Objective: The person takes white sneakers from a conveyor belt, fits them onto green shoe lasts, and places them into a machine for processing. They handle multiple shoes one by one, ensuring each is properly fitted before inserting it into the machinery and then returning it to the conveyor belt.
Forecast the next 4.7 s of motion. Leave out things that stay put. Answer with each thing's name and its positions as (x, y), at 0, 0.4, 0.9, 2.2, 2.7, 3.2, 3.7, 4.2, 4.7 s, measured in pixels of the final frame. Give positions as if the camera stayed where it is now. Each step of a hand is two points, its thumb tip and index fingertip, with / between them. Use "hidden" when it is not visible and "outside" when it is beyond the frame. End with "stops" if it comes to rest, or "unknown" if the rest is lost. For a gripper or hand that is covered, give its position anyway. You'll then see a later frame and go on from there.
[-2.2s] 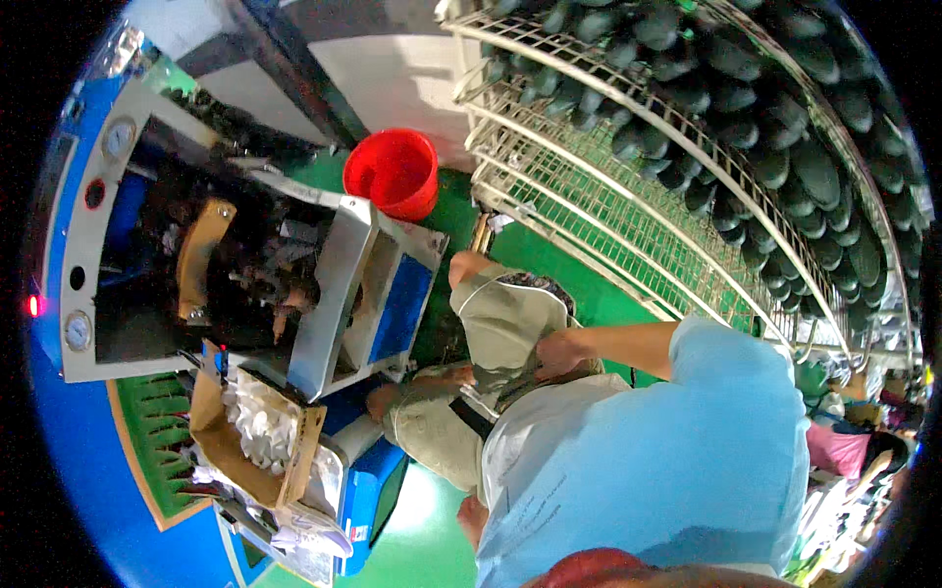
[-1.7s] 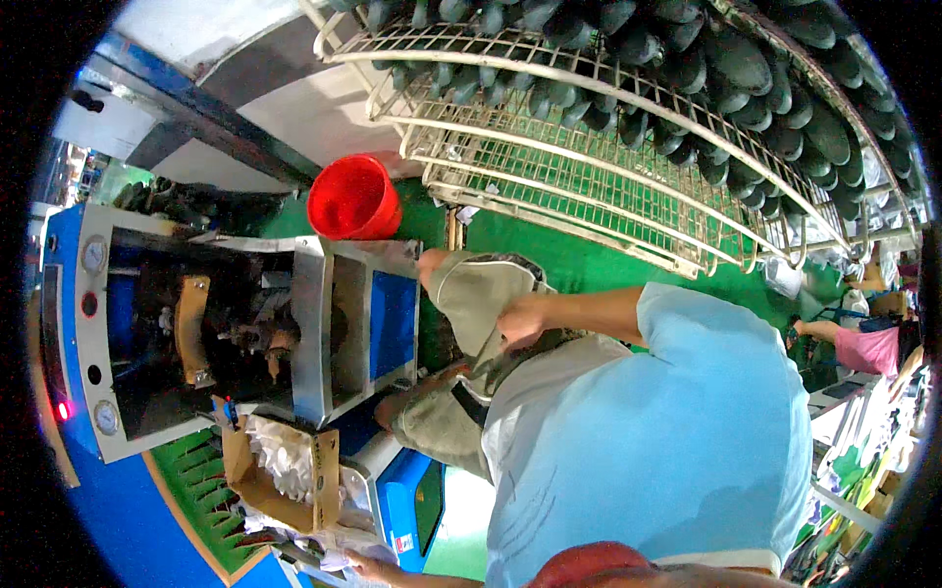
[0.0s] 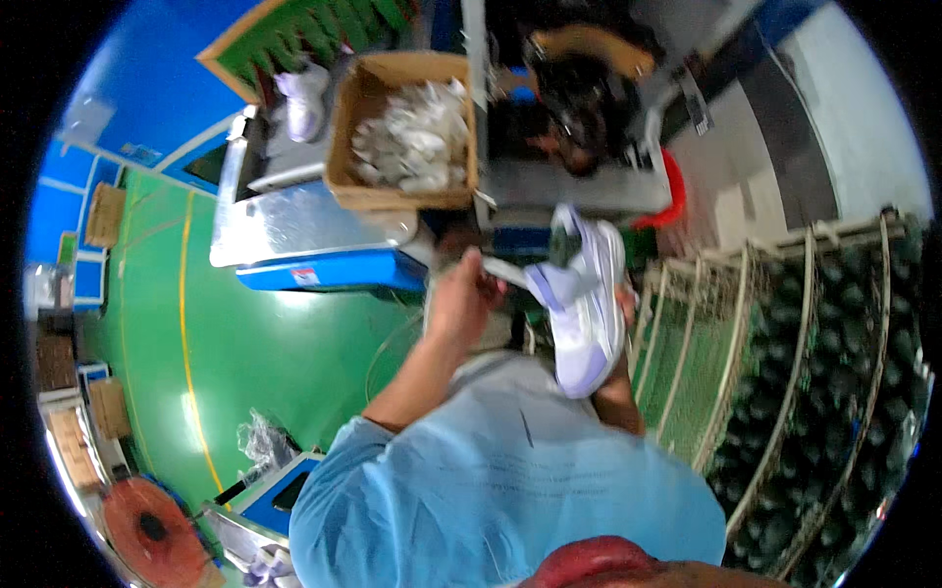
white and lavender sneaker: (580, 301) (554, 325) (619, 220) (629, 86) (625, 269) (543, 300) (556, 324) (520, 318) (241, 209)
green shoe last: (562, 243) (575, 219) (591, 188) hidden (623, 125) (622, 150) (648, 323) (725, 292) hidden
translucent white plastic insert: hidden hidden (547, 243) (420, 166) hidden hidden hidden hidden hidden
left hand: (476, 256)/(487, 274) (513, 290)/(506, 283) (558, 251)/(556, 229) (440, 156)/(421, 143) (565, 211)/(615, 240) (541, 295)/(529, 292) (544, 338)/(532, 320) (490, 306)/(491, 289) (238, 253)/(232, 247)
right hand: (600, 304)/(573, 262) (569, 335)/(562, 273) (647, 231)/(660, 178) (618, 77)/(655, 25) (641, 318)/(677, 260) (647, 158)/(636, 136) (646, 353)/(667, 343) (720, 282)/(720, 296) (650, 279)/(643, 277)

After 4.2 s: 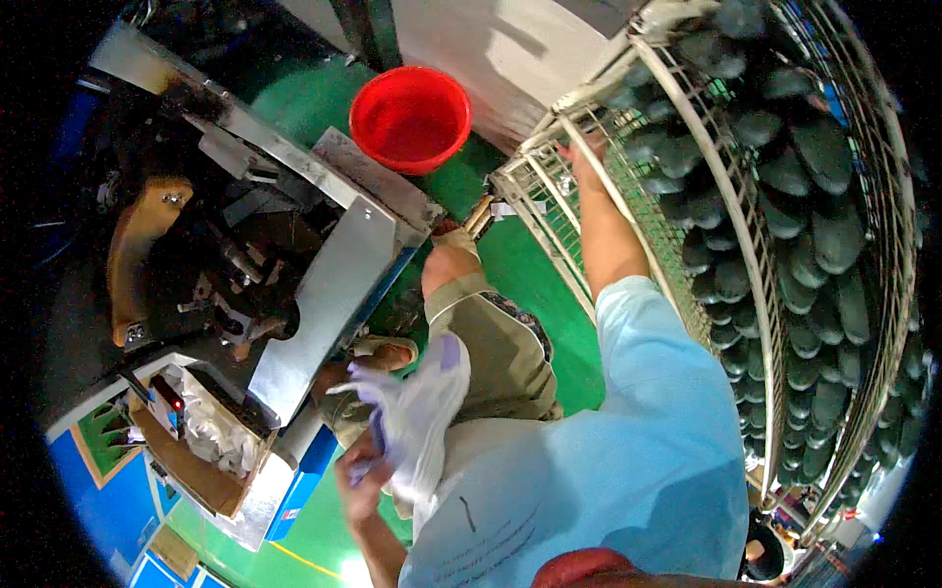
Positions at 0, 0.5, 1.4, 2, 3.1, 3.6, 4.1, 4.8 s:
white and lavender sneaker: (417, 416) (224, 536) (239, 535) stops
white and lavender sneaker: (150, 437) (150, 437) (158, 440) (343, 497) (417, 453) (286, 399) (217, 291) (188, 304)
green shoe last: hidden hidden hidden (315, 485) hidden (220, 383) hidden hidden
translucent white plastic insert: hidden hidden hidden hidden hidden (312, 456) (257, 360) hidden
left hand: (380, 467)/(368, 447) (259, 564)/(253, 561) (172, 446)/(179, 441) (384, 524)/(339, 469) (379, 444)/(374, 420) (326, 474)/(309, 441) (251, 368)/(258, 338) (255, 476)/(244, 466)
right hand: (568, 127)/(582, 134) (483, 250)/(477, 246) (375, 394)/(358, 377) (355, 492)/(309, 412) (435, 460)/(385, 389) (266, 431)/(212, 272) (178, 320)/(129, 225) (177, 313)/(107, 254)

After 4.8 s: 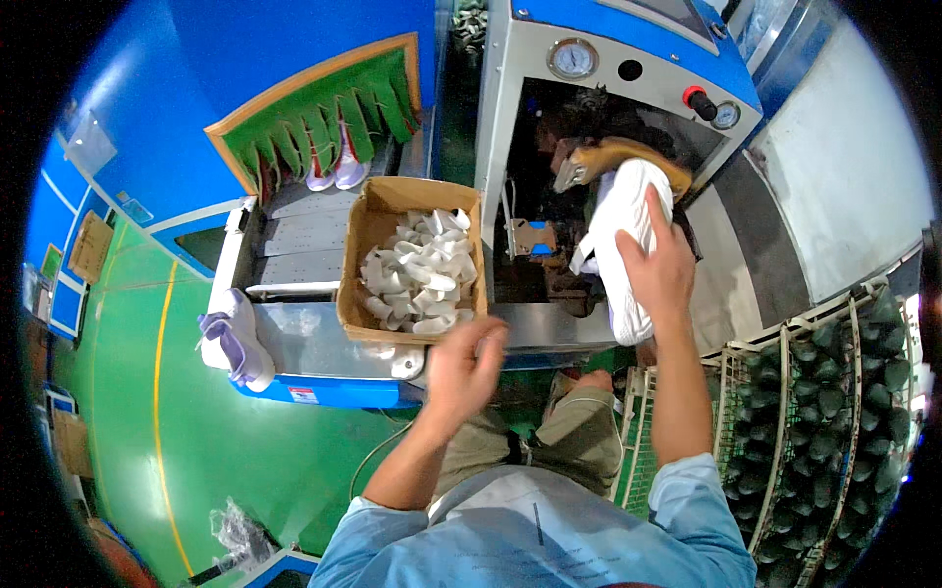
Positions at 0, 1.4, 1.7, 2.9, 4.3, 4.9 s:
white and lavender sneaker: (235, 341) (235, 341) (235, 341) (229, 547) hidden hidden
white and lavender sneaker: (626, 247) (561, 434) (540, 433) (243, 515) hidden hidden
white and lavender sneaker: (350, 166) (350, 166) (350, 166) (350, 166) (356, 213) (509, 407)
left hand: (495, 336)/(490, 323) (543, 456)/(536, 444) (508, 453)/(503, 433) (269, 559)/(249, 551) (363, 208)/(344, 209) (506, 435)/(507, 393)
right hand: (622, 242)/(655, 193) (679, 430)/(695, 437) (694, 411)/(710, 422) (564, 361)/(563, 343) (569, 432)/(569, 416) (528, 437)/(557, 330)

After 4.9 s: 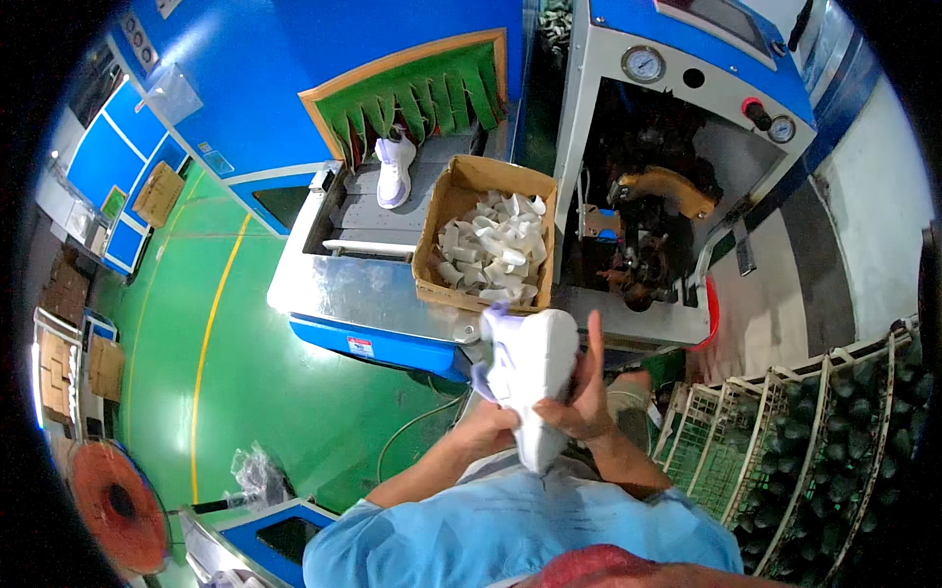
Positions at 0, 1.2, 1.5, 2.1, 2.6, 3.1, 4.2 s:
white and lavender sneaker: (530, 379) (602, 416) (664, 360) (718, 262) (687, 246) (689, 245) (619, 415)
green shoe last: hidden hidden (626, 341) (677, 220) hidden hidden (700, 299)
translucent white plastic insert: hidden hidden (585, 340) (663, 299) (599, 309) hidden hidden
left hand: (521, 407)/(535, 373) (570, 405)/(571, 397) (594, 358)/(597, 345) (669, 302)/(674, 296) (602, 307)/(602, 305) (577, 304)/(576, 303) (590, 445)/(578, 426)
right hand: (539, 409)/(590, 316) (610, 439)/(617, 382) (675, 382)/(689, 319) (705, 226)/(730, 190) (670, 222)/(696, 176) (680, 259)/(716, 206) (712, 258)/(695, 265)

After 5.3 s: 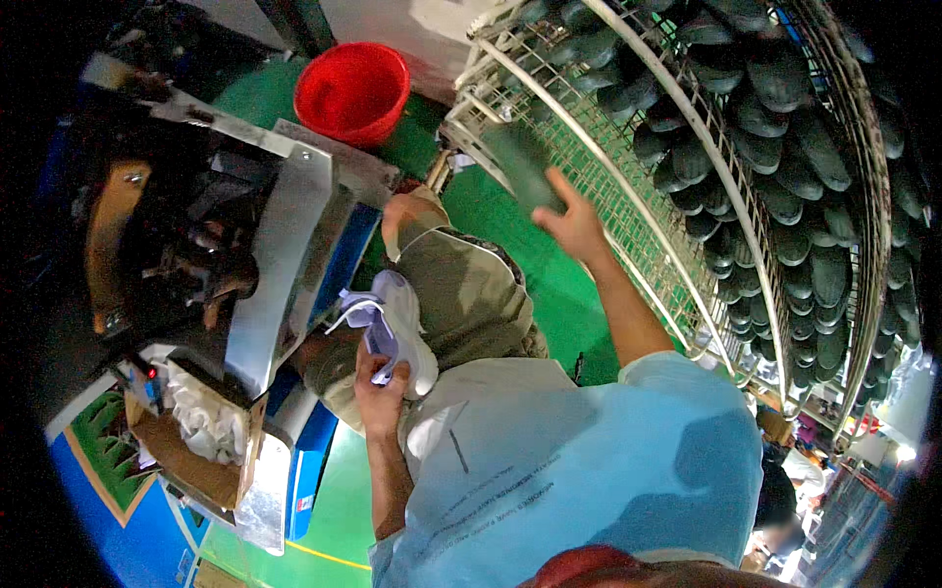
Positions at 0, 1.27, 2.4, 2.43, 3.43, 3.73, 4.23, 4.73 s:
white and lavender sneaker: (393, 332) (238, 509) (245, 521) stops
white and lavender sneaker: (154, 445) (154, 445) (306, 486) (312, 488) (359, 410) (196, 338) (162, 200) (265, 357)
green shoe last: (128, 452) (128, 452) (313, 520) (317, 520) hidden hidden hidden hidden
translucent white plastic insert: hidden hidden hidden hidden (336, 382) (260, 372) (223, 335) hidden
left hand: (401, 368)/(390, 362) (271, 514)/(266, 519) (379, 521)/(279, 482) (383, 520)/(286, 469) (349, 393)/(338, 372) (269, 382)/(259, 347) (219, 342)/(222, 305) (207, 453)/(201, 449)
right hand: (536, 212)/(549, 174) (383, 302)/(382, 285) (326, 473)/(271, 406) (338, 463)/(286, 399) (393, 369)/(333, 286) (179, 325)/(129, 171) (114, 256)/(83, 179) (267, 325)/(190, 253)

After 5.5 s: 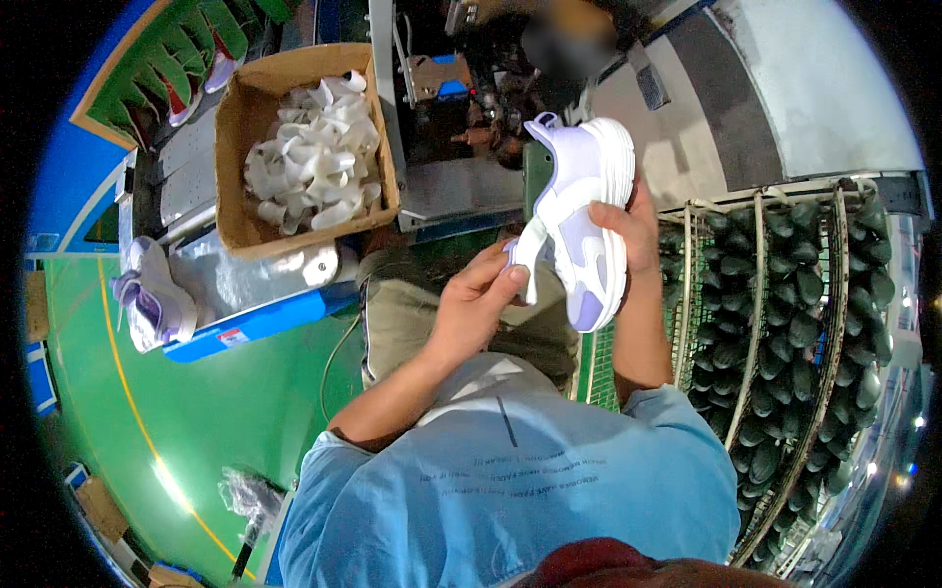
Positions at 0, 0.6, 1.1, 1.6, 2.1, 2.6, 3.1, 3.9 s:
white and lavender sneaker: (153, 295) (153, 295) (153, 295) (153, 295) (153, 295) (153, 295) (149, 315) (145, 351)
white and lavender sneaker: (584, 220) (589, 103) (574, 81) (624, 242) (524, 340) (505, 332) (330, 329) (183, 366)
green shoe last: (537, 169) hidden hidden (570, 93) (560, 101) (654, 338) (654, 317) hidden
left hand: (525, 268)/(532, 256) (540, 150)/(568, 157) (516, 232)/(530, 239) (522, 219)/(567, 225) (515, 343)/(503, 338) (474, 324)/(470, 316) (303, 359)/(305, 323) (199, 410)/(183, 408)
right hand: (597, 206)/(602, 149) (552, 74)/(555, 8) (551, 50)/outside (612, 272)/(658, 232) (580, 108)/(544, 94) (636, 344)/(648, 347) (642, 329)/(645, 336) (546, 232)/(545, 210)

